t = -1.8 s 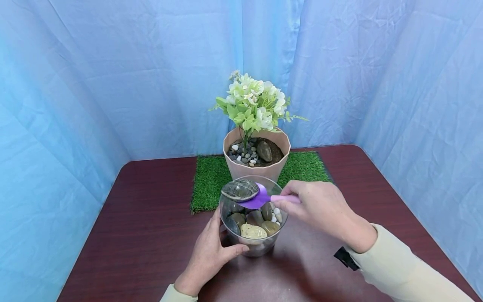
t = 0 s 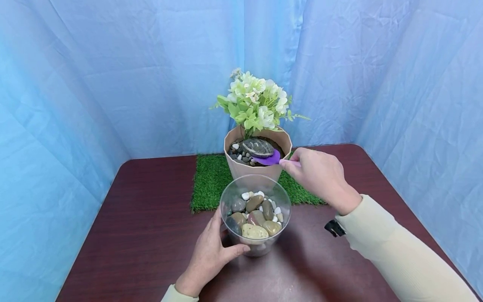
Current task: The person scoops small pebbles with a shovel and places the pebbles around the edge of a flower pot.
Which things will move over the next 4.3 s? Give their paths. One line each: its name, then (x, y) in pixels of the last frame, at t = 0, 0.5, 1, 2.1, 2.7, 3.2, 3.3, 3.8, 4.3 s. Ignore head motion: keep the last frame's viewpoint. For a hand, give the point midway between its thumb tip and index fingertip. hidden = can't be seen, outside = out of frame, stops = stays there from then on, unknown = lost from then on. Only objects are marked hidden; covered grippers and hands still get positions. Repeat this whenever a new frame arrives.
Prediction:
purple shovel with pink handle: (275, 159) (278, 155) (280, 153) stops
large dark streaked stone: (258, 148) (263, 144) (266, 141) (269, 140) (270, 140) (273, 138) (276, 143) stops
right hand: (289, 167) (292, 163) (296, 161) stops

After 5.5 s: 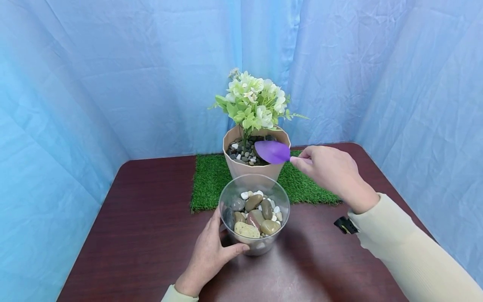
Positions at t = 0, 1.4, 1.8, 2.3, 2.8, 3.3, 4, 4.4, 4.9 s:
purple shovel with pink handle: (281, 154) (271, 195) (272, 206) (271, 210) (270, 212) (268, 214) (266, 217) stops
right hand: (301, 166) (292, 195) (290, 201) (289, 206) (288, 207) (286, 209) (284, 212) (284, 213) (284, 216)

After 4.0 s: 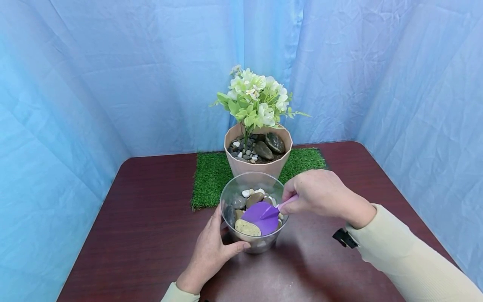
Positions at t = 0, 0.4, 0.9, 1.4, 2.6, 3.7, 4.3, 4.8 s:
purple shovel with pink handle: (268, 216) (268, 216) (269, 219) (269, 219) (267, 212) (272, 181) (274, 168) (277, 160)
cream speckled stone: (248, 228) (248, 228) (247, 228) (246, 227) (241, 216) (247, 175) (252, 160) (256, 151)
right hand: (286, 210) (285, 212) (285, 215) (287, 214) (289, 211) (292, 187) (293, 175) (294, 167)

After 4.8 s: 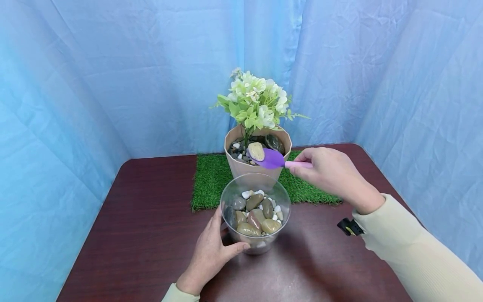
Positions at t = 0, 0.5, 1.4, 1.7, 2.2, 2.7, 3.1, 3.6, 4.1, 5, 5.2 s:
purple shovel with pink handle: (277, 161) (278, 156) (278, 151) (277, 149) (277, 148) (275, 145) (272, 144) (270, 143) (268, 143) (266, 146) (266, 148)
cream speckled stone: (256, 152) (259, 147) (261, 142) (263, 140) (263, 139) (262, 137) stops
right hand: (293, 168) (295, 165) (291, 159) (293, 158) (292, 154) (289, 151) (285, 151) (282, 150) (279, 150) (277, 153) (277, 154)

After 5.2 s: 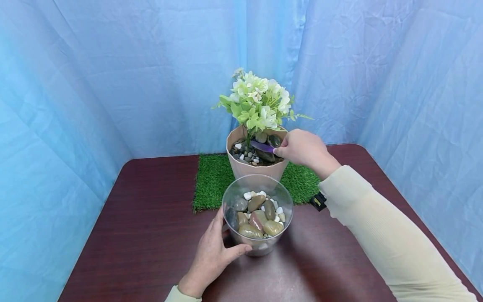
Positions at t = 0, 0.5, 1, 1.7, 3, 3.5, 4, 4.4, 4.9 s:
purple shovel with pink handle: (268, 148) (271, 149) (274, 150) (274, 169) (263, 206) (263, 209) (262, 211) (261, 212) (260, 215)
right hand: (279, 155) (284, 157) (296, 158) (297, 179) (280, 206) (284, 210) (283, 212) stops

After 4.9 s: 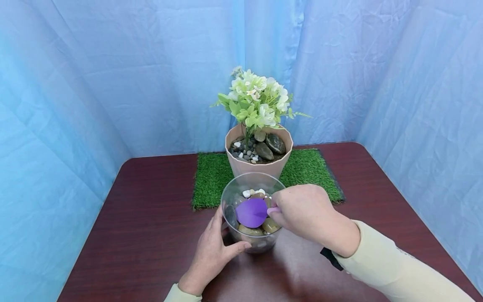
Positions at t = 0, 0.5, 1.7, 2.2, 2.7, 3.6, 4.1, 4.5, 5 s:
purple shovel with pink handle: (259, 212) (258, 214) (255, 219) (256, 216) (258, 213) (260, 209) (261, 208) (263, 203) (265, 196)
dark gray oval stone: (232, 217) (234, 218) (235, 218) (235, 215) (235, 212) (236, 208) (237, 206) (239, 200) (241, 193)
right hand: (280, 211) (279, 214) (273, 220) (271, 216) (271, 213) (274, 211) (275, 209) (277, 205) (280, 199)

